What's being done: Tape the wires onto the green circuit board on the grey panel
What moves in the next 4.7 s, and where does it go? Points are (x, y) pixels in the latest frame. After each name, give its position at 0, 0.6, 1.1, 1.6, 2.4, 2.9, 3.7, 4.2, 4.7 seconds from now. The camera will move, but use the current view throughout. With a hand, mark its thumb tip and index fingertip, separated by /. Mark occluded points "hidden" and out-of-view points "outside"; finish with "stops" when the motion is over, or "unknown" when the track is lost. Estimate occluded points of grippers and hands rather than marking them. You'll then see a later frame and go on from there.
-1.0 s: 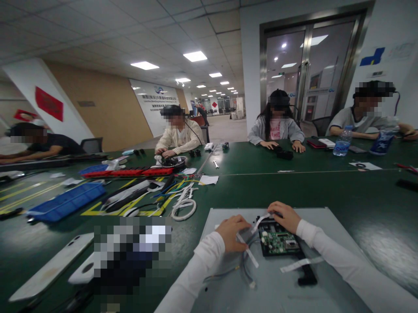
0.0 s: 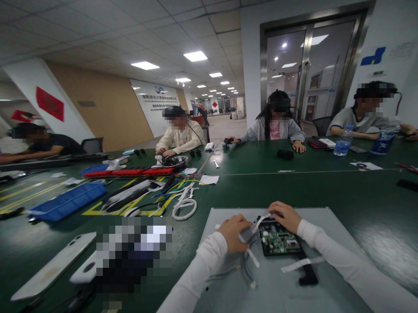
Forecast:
left hand: (248, 250)/(255, 225) (250, 245)/(255, 226) (288, 258)/(290, 247) (306, 296)/(308, 272) outside/(310, 271) outside/(309, 271) unknown
right hand: (276, 215)/(269, 213) (276, 215)/(268, 213) (276, 214)/(268, 213) (276, 214)/(269, 212) (314, 252)/(303, 227) (312, 257)/(301, 230) (311, 254)/(301, 231) (312, 254)/(302, 232) (312, 264)/(300, 235)

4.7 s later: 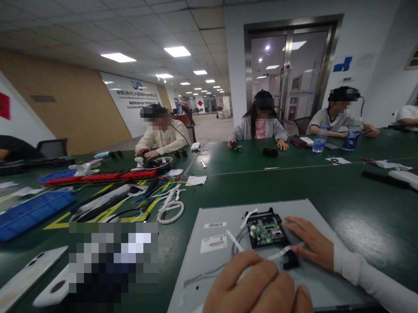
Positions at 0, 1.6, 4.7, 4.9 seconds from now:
grey metal panel: (263, 255) (269, 251) (351, 209) (351, 209)
green circuit board in black frame with wires: (266, 231) (266, 231) (362, 199) (354, 200)
right hand: (294, 252)/(283, 227) (294, 283)/(281, 265) (378, 208)/(377, 202) unknown

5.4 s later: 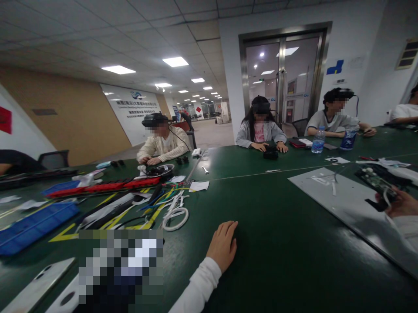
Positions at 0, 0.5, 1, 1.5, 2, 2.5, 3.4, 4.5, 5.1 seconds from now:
green circuit board in black frame with wires: (326, 201) (294, 205) (268, 235) (269, 240) (269, 244) (268, 244) (267, 244) (271, 238) (269, 242)
white tape strip: (263, 217) (263, 217) (263, 217) (248, 222) (234, 215) (221, 209) (197, 228) stops
white tape strip: hidden hidden (288, 248) (288, 248) (288, 248) (288, 248) (288, 248) (286, 250) (215, 207)
left hand: (233, 239)/(239, 223) (230, 235)/(233, 222) (196, 216)/(193, 214) (241, 236)/(243, 235) unknown

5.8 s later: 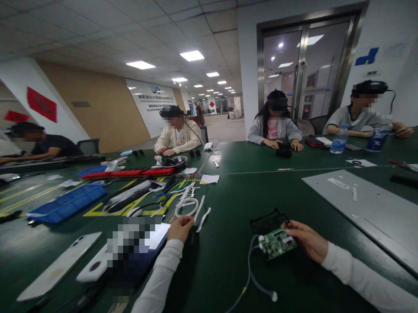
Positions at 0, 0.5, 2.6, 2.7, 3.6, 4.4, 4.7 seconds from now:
grey metal panel: (374, 209) (374, 209) (374, 209) (374, 209) hidden (289, 260) (294, 258)
green circuit board in black frame with wires: (276, 242) (277, 242) (275, 247) (276, 247) (275, 238) (288, 249) (292, 247)
left hand: (195, 220)/(192, 220) (195, 223)/(194, 224) (267, 275)/(259, 221) (267, 275)/(258, 220) (266, 264)/(252, 216) (283, 281)/(264, 224) (283, 274)/(265, 222)

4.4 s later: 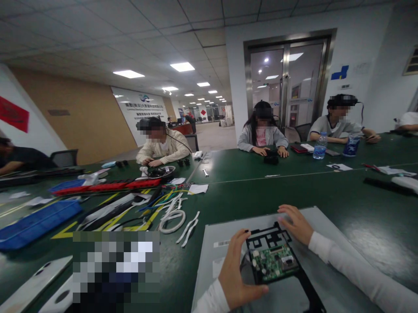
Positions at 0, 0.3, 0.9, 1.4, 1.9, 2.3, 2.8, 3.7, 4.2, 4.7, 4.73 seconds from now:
green circuit board in black frame with wires: (273, 259) (277, 257) (284, 251) (286, 251) (287, 252) (277, 253) (274, 254) (271, 246) (271, 241) stops
white tape strip: hidden hidden (259, 268) (259, 265) (252, 249) (238, 232) (240, 231) (246, 239) (248, 252) stops
left hand: (267, 294)/(249, 235) (268, 287)/(251, 233) (247, 262)/(256, 256) (247, 259)/(253, 259) (245, 251)/(247, 253) (235, 239)/(236, 241) (236, 240)/(237, 240) (239, 244)/(241, 245) (242, 249)/(245, 251) (241, 247)/(243, 240) (241, 246)/(242, 239)
right hand: (281, 221)/(278, 214) (283, 234)/(277, 220) (286, 227)/(283, 217) (288, 225)/(283, 216) (289, 225)/(284, 215) (284, 230)/(280, 216) (280, 253)/(273, 228) (272, 261)/(257, 241) (267, 260)/(255, 256) (267, 263)/(256, 264) (266, 263)/(256, 265)

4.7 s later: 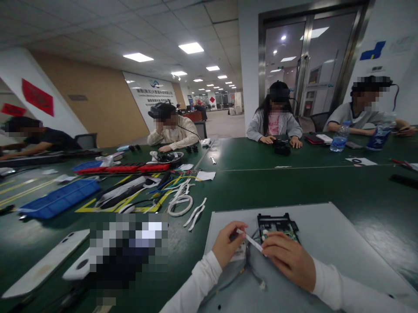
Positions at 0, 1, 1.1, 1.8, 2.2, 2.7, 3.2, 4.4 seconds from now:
left hand: (245, 235)/(247, 228) (240, 236)/(246, 235) (240, 236)/(247, 236) (240, 236)/(248, 235) (240, 236)/(247, 235) (240, 239)/(250, 237) (240, 242)/(250, 240) (236, 239)/(247, 237)
right hand: (273, 256)/(262, 256) (267, 262)/(263, 268) (267, 261)/(263, 268) (266, 262)/(263, 267) (267, 264)/(263, 269) (268, 266)/(260, 266) stops

